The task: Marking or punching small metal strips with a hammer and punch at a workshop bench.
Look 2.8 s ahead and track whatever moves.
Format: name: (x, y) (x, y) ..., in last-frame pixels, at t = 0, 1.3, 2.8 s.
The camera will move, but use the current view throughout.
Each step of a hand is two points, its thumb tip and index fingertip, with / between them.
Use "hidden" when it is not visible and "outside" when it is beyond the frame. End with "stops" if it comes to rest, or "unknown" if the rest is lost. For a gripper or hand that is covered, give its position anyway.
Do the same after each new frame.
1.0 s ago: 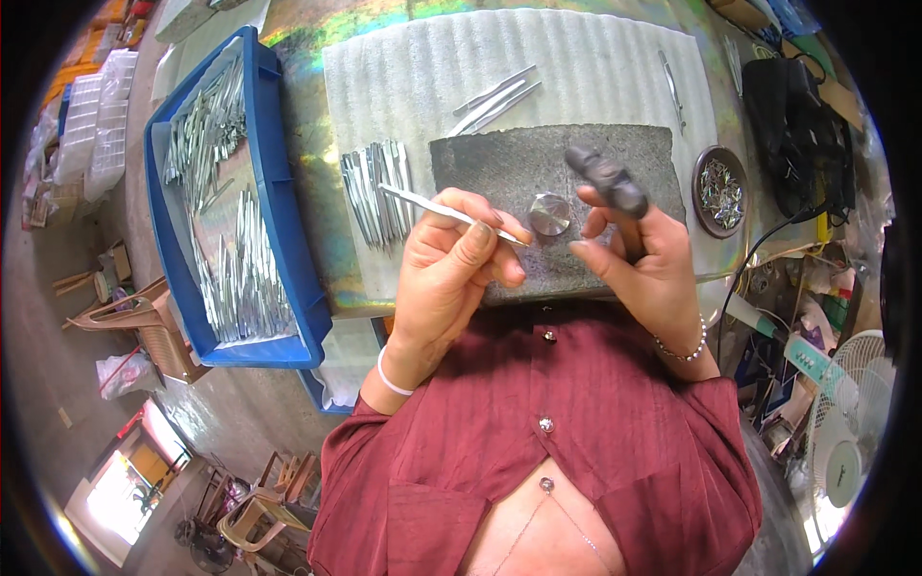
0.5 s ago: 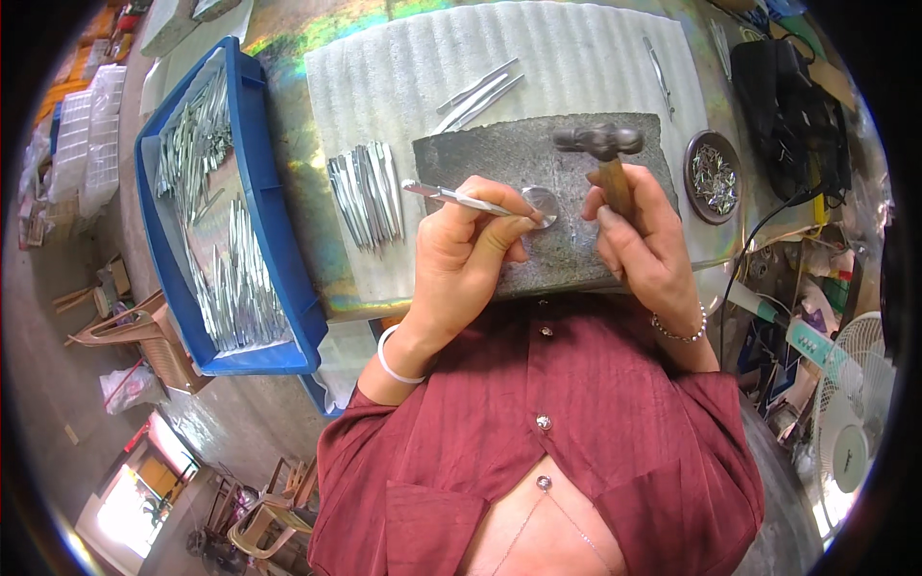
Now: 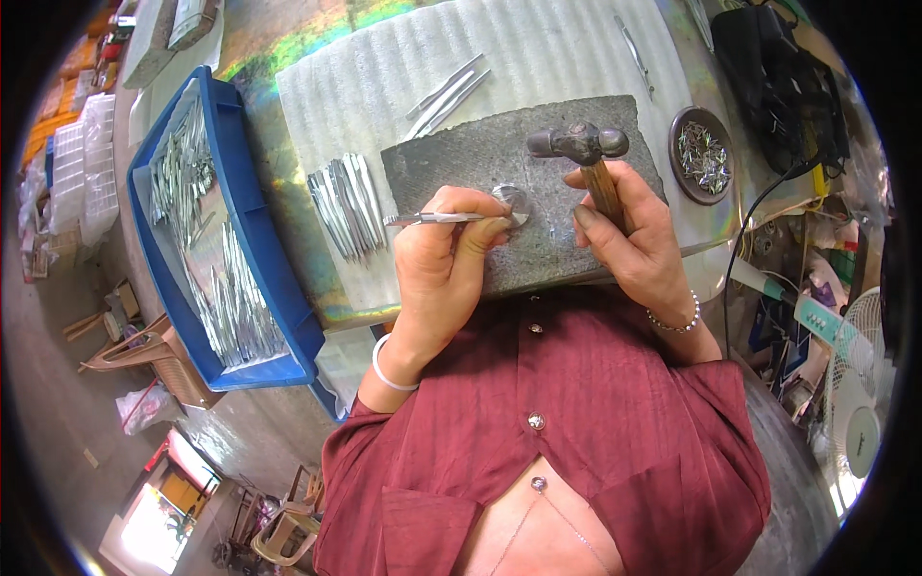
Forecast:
ball-peen hammer with wooden handle: (591, 164) (589, 168) (491, 188)
slim silver metal strip: (449, 217) (441, 209) (422, 218)
right hand: (582, 214)/(575, 181) (580, 213)/(575, 182) (528, 226)/(510, 173)

